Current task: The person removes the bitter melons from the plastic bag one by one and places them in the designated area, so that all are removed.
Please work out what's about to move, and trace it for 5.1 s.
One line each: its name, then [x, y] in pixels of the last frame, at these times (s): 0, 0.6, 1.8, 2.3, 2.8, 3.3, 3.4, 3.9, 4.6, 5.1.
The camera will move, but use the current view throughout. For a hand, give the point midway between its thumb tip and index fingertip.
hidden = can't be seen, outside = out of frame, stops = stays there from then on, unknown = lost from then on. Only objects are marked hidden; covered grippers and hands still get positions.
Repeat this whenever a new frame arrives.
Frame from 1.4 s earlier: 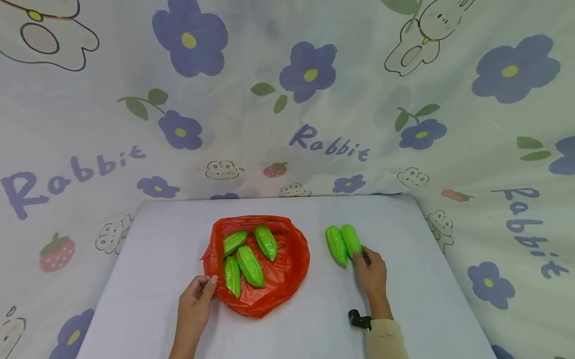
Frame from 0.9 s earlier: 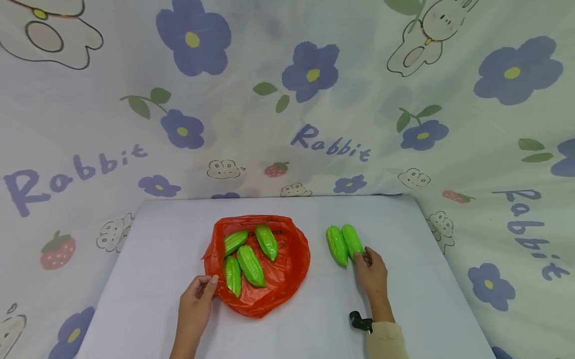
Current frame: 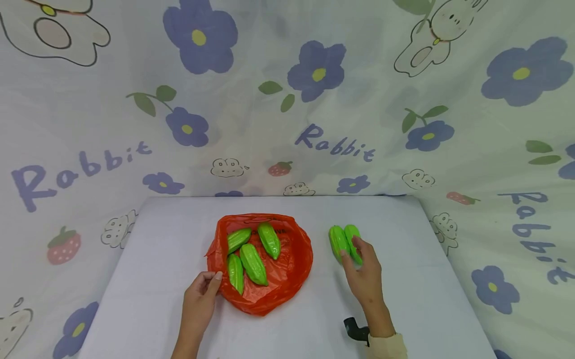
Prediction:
right hand: [339, 247] [295, 249] [263, 246] stops

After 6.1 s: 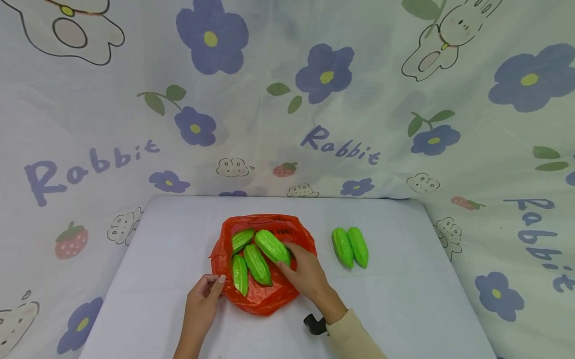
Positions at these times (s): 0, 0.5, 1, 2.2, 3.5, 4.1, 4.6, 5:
green bitter melon: [273, 248] [281, 253] [291, 257] [304, 258] [318, 257] [327, 256] [339, 254] [355, 250]
right hand: [270, 255] [280, 261] [289, 266] [301, 266] [317, 267] [327, 267] [338, 265] [352, 262]

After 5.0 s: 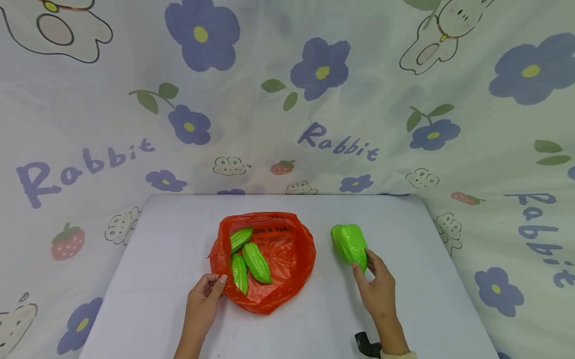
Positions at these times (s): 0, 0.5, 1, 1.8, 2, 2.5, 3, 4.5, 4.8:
green bitter melon: [353, 247] [362, 246] [371, 247] stops
right hand: [351, 260] [361, 258] [369, 259] [375, 256] stops

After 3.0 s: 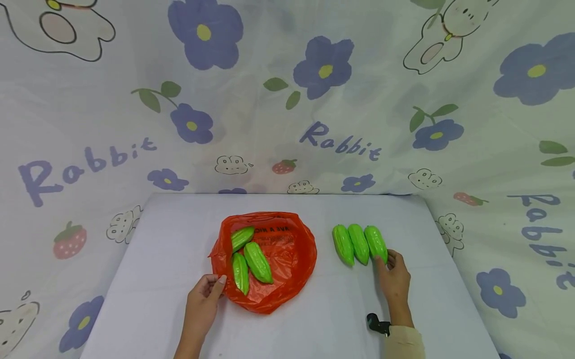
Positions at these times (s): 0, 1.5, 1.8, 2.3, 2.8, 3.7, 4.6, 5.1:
right hand: [376, 255] [375, 254] [375, 254] [374, 253] [374, 254] [376, 254] [376, 249] [366, 243]

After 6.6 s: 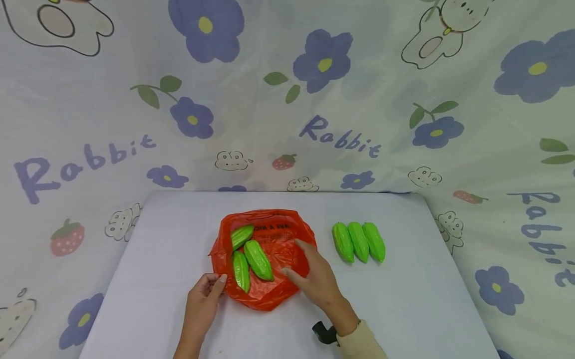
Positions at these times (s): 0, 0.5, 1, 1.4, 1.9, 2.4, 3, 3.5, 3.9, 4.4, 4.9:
right hand: [278, 257] [262, 260] [251, 264] stops

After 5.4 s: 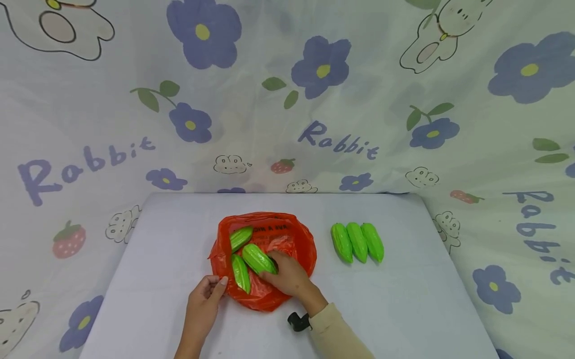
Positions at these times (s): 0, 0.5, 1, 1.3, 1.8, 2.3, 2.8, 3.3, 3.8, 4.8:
green bitter melon: [260, 261] [259, 258] [260, 259] [263, 259] [267, 261] [271, 261] [278, 263] [287, 263] [295, 262] [314, 259]
right hand: [251, 267] [252, 265] [252, 265] [255, 265] [258, 266] [262, 267] [270, 270] [280, 270] [288, 270] [307, 267]

